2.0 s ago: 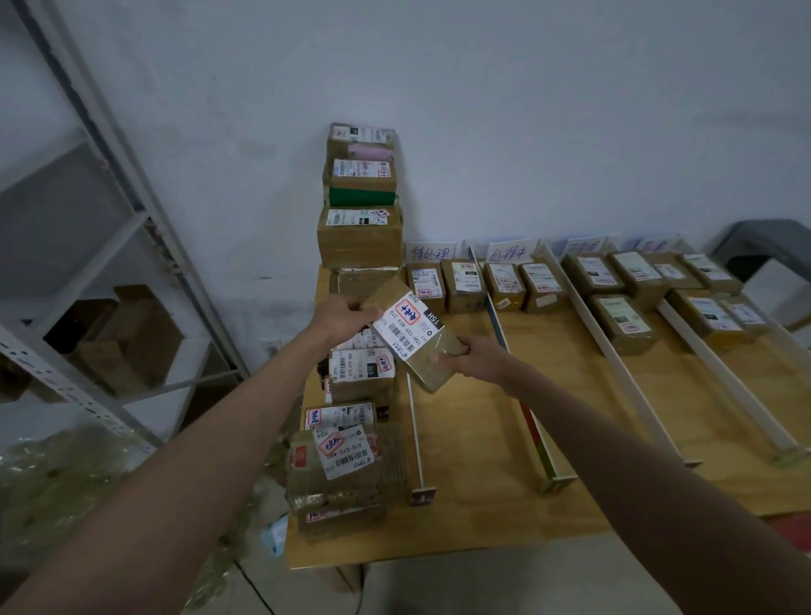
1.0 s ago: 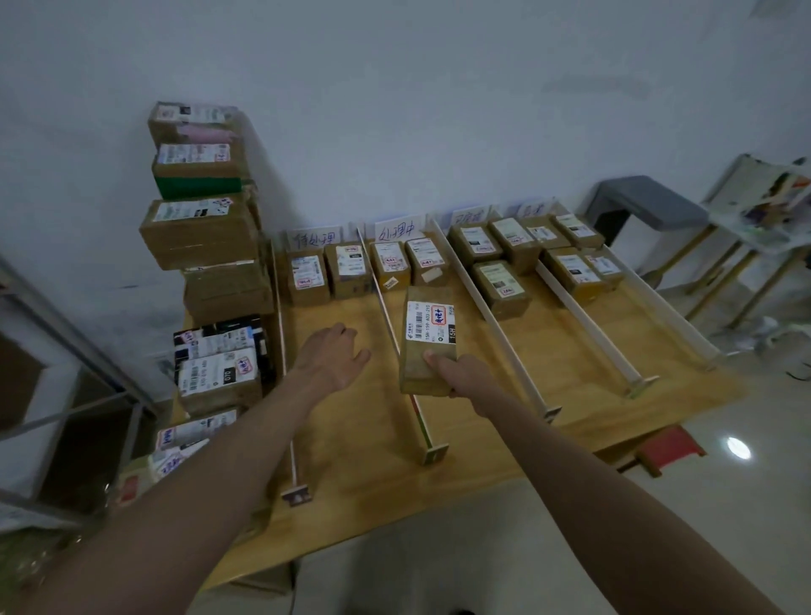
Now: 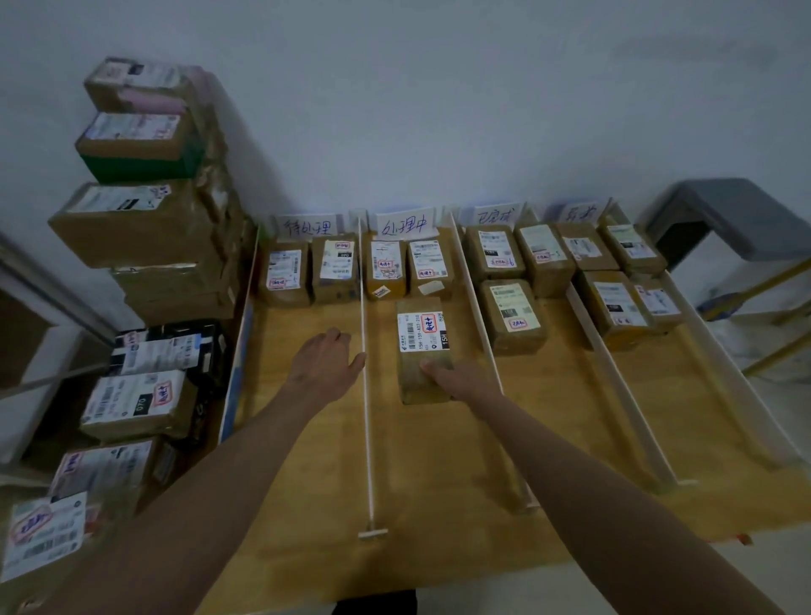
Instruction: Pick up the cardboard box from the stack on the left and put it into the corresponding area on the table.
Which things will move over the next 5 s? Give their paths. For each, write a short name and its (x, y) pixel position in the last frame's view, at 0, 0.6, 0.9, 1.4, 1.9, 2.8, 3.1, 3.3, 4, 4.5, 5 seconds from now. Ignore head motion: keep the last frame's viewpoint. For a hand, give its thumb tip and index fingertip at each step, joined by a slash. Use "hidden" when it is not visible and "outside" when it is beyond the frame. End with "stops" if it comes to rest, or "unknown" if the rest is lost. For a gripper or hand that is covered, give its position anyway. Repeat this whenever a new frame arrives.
small narrow cardboard box with white label: (424, 353) (389, 322) stops
small cardboard box with 070 label: (139, 404) (139, 404) (139, 404) (139, 404) (139, 404) (139, 400) (130, 396) (123, 384) (271, 370) (390, 363) (445, 336)
left hand: (363, 348)/(347, 335) (342, 317)/(329, 304) (334, 314)/(320, 297) (252, 371)/(232, 344) (98, 428)/(76, 401) (99, 391)/(97, 394) (98, 371)/(106, 367) (93, 356)/(108, 349) (208, 348)/(216, 337) (313, 352)/(309, 346) (390, 339)/(381, 331)
right hand: (421, 359)/(436, 371) (384, 329)/(396, 344) (397, 301)/(419, 295) (355, 341)/(373, 314) (242, 387)/(262, 350) (158, 388)/(175, 375) (138, 373)/(166, 379) (125, 372)/(148, 384) (282, 367)/(291, 383) (403, 364)/(408, 387) (458, 335)/(458, 354)

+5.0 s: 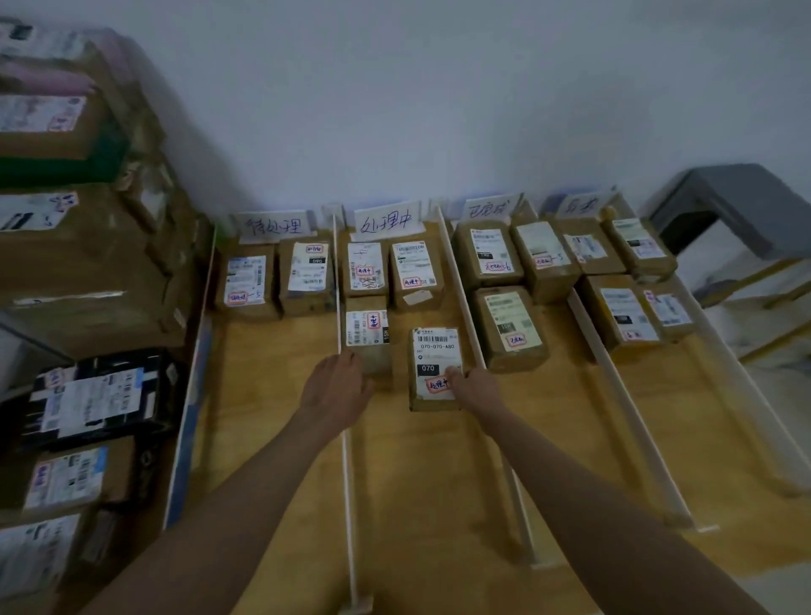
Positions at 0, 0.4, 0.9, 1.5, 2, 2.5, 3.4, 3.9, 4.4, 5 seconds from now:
small cardboard box with 070 label: (436, 366) (421, 339) stops
cardboard box with slanted label and red mark: outside outside outside outside outside outside (214, 509) (465, 497) (631, 459) (598, 355)
left hand: (370, 375)/(360, 362) (380, 367)/(366, 336) (357, 344)/(342, 324) (70, 474)/(52, 458) outside outside (25, 550)/(44, 498) (336, 544)/(320, 488) (545, 508)/(508, 462) (554, 366)/(522, 355)
right hand: (451, 366)/(451, 390) (434, 341)/(435, 358) (419, 318)/(432, 308) (230, 398)/(243, 366) (34, 566)/(87, 521) outside/(37, 598) (190, 554)/(255, 545) (488, 546)/(516, 560) (693, 504)/(701, 524) (640, 359)/(641, 372)

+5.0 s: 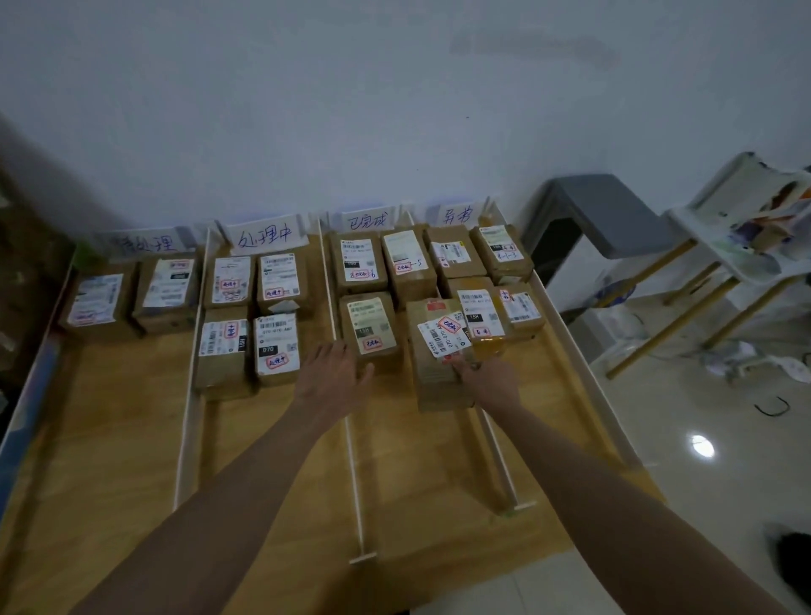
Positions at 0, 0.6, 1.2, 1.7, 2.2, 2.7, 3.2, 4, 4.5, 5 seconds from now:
cardboard box with slanted label and red mark: (441, 351) (426, 329) stops
left hand: (370, 363)/(351, 355) (381, 328)/(364, 320) (378, 321)/(359, 317) (290, 371)/(258, 349) outside outside outside outside outside outside
right hand: (452, 351)/(464, 364) (438, 322)/(450, 343) (454, 311)/(462, 320) (388, 319)/(392, 289) (88, 422)/(111, 372) outside outside outside outside outside

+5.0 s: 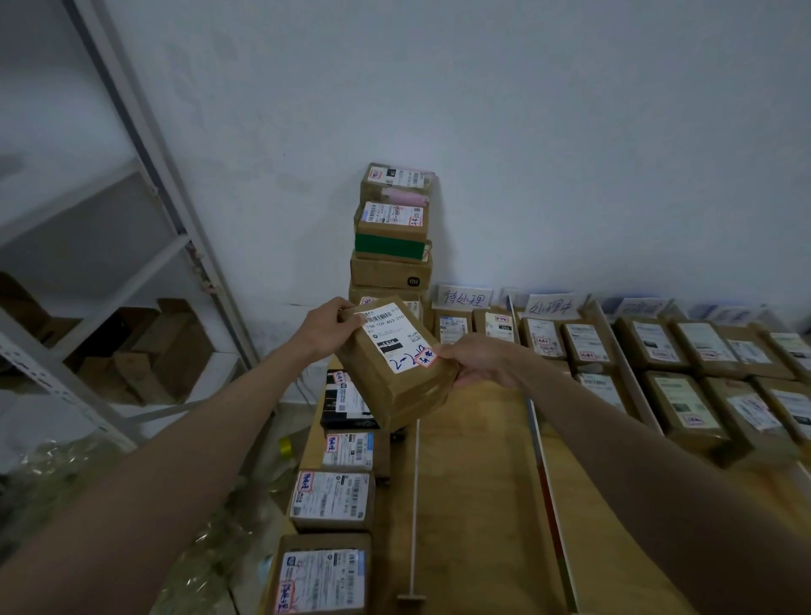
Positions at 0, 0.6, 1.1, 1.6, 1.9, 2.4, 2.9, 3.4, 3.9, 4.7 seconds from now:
large cardboard box marked 2-2: (394, 361) (457, 389) (569, 470) outside outside outside outside outside outside outside
left hand: (365, 312)/(356, 305) (409, 375)/(394, 371) (498, 440)/(483, 415) (756, 530)/(713, 489) outside outside outside outside outside outside/(758, 486)
right hand: (433, 346)/(433, 362) (491, 397)/(489, 416) (620, 489)/(610, 509) outside outside outside outside outside outside outside

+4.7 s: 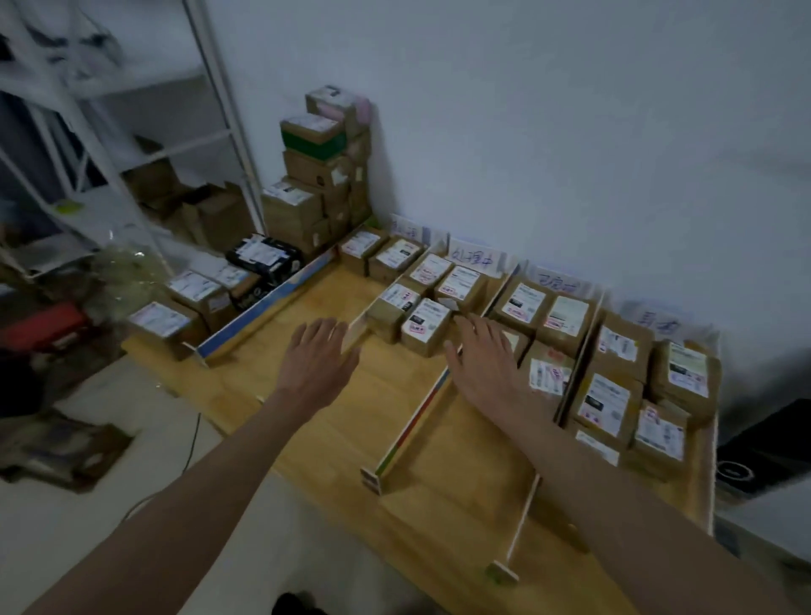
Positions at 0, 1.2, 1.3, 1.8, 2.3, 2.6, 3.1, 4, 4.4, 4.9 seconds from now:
small cardboard box with large white label and red sticker: (199, 294) (199, 294) (199, 294) (199, 294) (202, 297) (195, 287) (192, 263) (225, 251) (292, 271) (350, 293)
left hand: (357, 347)/(344, 324) (155, 281)/(153, 271) (155, 278)/(152, 269) (161, 267)/(164, 267) (179, 272)/(185, 276) (170, 258)/(178, 268) (166, 230)/(177, 243) (207, 229)/(201, 243) (274, 246)/(275, 260) (344, 271)/(334, 283)
right hand: (451, 339)/(460, 317) (224, 281)/(239, 267) (221, 280)/(236, 268) (201, 284)/(219, 278) (203, 287)/(210, 304) (193, 276)/(199, 284) (195, 242)/(203, 247) (211, 230)/(212, 241) (285, 251)/(297, 266) (371, 294)/(386, 292)

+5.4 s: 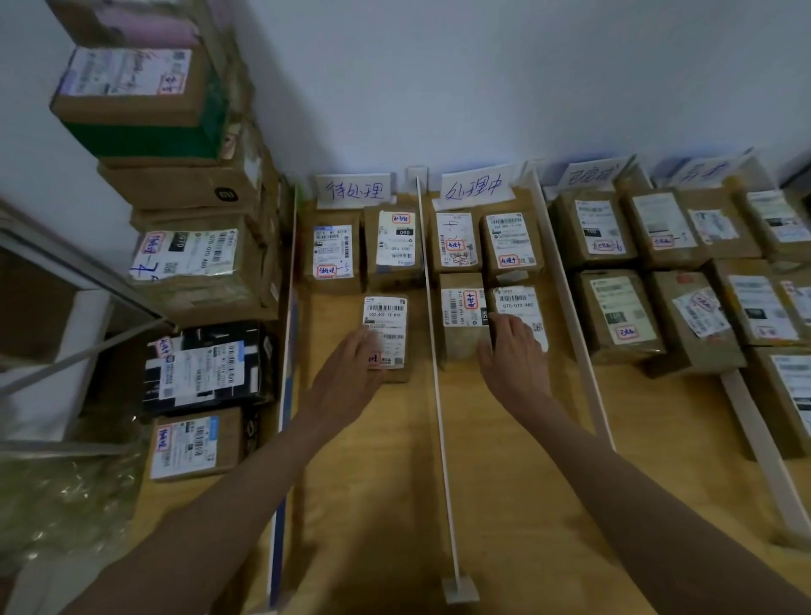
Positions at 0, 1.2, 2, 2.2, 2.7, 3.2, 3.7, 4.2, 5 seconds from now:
small cardboard box with large white label and red sticker: (385, 336) (402, 307) stops
cardboard box with blue-cornered white label: (191, 586) (191, 586) (191, 586) (193, 576) (182, 567) (197, 576) (187, 540) (286, 487) (338, 343)
left hand: (383, 368)/(372, 332) (291, 396)/(270, 354) (84, 581)/(83, 542) outside/(91, 611) outside/(97, 580) outside (22, 579)/(41, 547) (116, 514)/(126, 454) (241, 367)/(234, 341)
right hand: (485, 337)/(492, 316) (417, 349)/(424, 320) (213, 536)/(227, 498) (194, 576)/(207, 534) (174, 564)/(167, 511) (150, 611)/(181, 599) (136, 581)/(164, 572) (253, 528)/(270, 526) (333, 337)/(344, 343)

